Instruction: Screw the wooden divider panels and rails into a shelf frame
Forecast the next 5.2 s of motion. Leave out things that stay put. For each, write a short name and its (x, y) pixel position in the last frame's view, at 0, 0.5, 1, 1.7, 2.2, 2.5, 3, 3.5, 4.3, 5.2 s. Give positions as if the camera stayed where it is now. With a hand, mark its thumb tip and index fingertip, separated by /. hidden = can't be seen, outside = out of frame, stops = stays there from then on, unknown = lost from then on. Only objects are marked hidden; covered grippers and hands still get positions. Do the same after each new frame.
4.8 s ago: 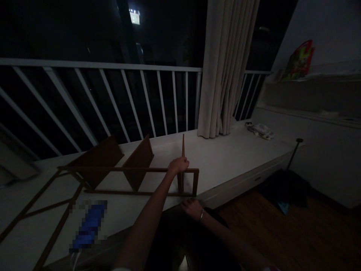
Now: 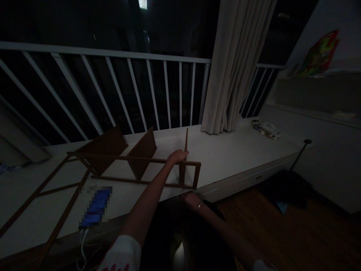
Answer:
left hand: (188, 152)/(183, 158) (189, 152)/(183, 158) (188, 152)/(183, 158) (189, 152)/(183, 156) (189, 152)/(186, 157) (190, 152)/(187, 155) (189, 153)/(190, 147) (189, 152)/(190, 152) stops

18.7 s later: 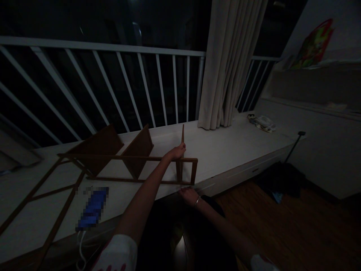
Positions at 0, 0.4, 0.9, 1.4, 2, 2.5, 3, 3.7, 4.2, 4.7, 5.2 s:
small metal hex key: (181, 188) (181, 189) (181, 188) (180, 189) (179, 188) (179, 189) (178, 190) (177, 190) (179, 189) (178, 195) (180, 199)
right hand: (185, 198)/(180, 194) (184, 197)/(180, 194) (181, 195)/(181, 193) (181, 195)/(180, 193) (182, 196)/(180, 193) (180, 196)/(178, 194) (179, 196)/(177, 195) (178, 196)/(177, 195) (179, 198)/(178, 197) (180, 203)/(177, 199) (181, 202)/(181, 201)

